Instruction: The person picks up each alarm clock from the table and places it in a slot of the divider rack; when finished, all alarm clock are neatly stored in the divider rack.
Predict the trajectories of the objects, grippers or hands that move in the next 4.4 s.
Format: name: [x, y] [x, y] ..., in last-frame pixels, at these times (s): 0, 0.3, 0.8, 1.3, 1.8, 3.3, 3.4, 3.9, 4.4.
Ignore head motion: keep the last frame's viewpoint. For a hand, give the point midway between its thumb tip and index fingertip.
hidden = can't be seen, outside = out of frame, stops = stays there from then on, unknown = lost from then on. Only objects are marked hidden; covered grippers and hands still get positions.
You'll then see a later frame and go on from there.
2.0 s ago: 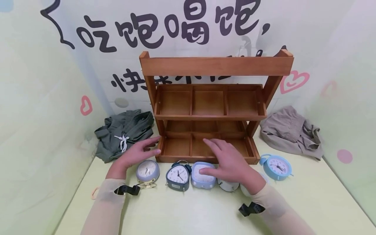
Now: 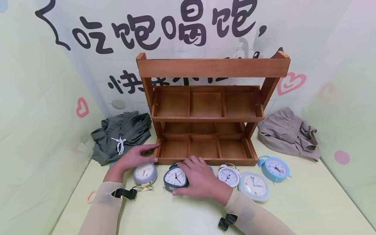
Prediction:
dark triangular alarm clock: [176, 179] [176, 179] [176, 180] [176, 179] [176, 167] [174, 144] stops
right hand: [175, 179] [175, 179] [175, 182] [175, 181] [175, 169] [174, 146] stops

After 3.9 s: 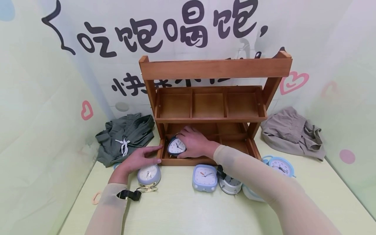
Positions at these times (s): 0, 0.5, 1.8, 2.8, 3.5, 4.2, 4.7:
right hand: [177, 148] [177, 148] [193, 148] [205, 171] [205, 177] stops

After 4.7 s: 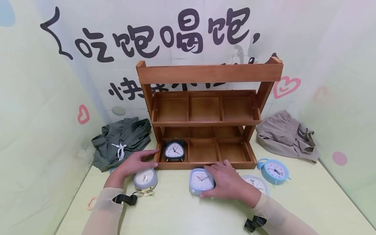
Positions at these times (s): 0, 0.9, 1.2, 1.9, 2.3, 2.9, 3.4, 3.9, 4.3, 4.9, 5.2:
periwinkle square alarm clock: [202, 181] [201, 178] [205, 169] [207, 149] [207, 145] [204, 147] [202, 149] stops
right hand: [203, 182] [202, 180] [205, 171] [208, 150] [208, 146] [204, 147] [203, 150] [202, 152] [202, 152] [203, 150] [206, 147]

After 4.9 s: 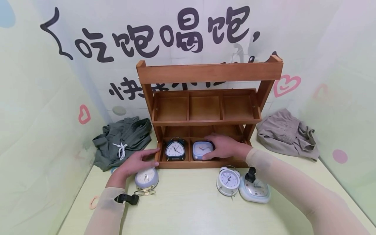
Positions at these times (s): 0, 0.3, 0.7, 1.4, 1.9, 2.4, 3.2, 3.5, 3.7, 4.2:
right hand: [204, 149] [206, 146] [215, 146] [226, 158] [228, 171] [227, 178] [227, 183] stops

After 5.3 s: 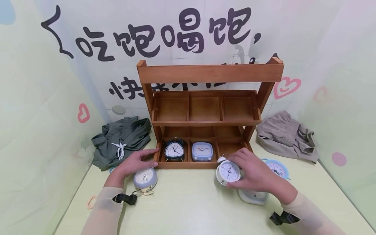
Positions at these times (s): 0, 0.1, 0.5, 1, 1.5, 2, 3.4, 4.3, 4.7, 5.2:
white twin-bell alarm clock: [228, 172] [229, 168] [233, 156] [236, 149] [235, 148] [232, 149] [230, 150] stops
right hand: [227, 174] [229, 171] [233, 159] [235, 151] [233, 148] [232, 150] [231, 146] [236, 155] [240, 167] [243, 181]

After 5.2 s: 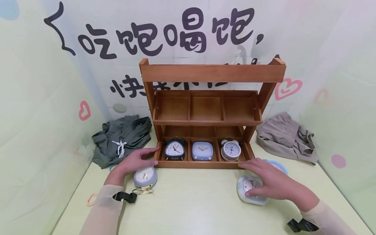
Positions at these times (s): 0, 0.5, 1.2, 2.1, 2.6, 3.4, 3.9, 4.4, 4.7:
large pale blue rounded alarm clock: [253, 190] [252, 189] [252, 189] [244, 184] [229, 162] [200, 120] [184, 109] [174, 107] [173, 106]
right hand: [243, 181] [244, 188] [249, 191] [240, 186] [226, 165] [196, 122] [179, 110] [169, 108] [167, 107]

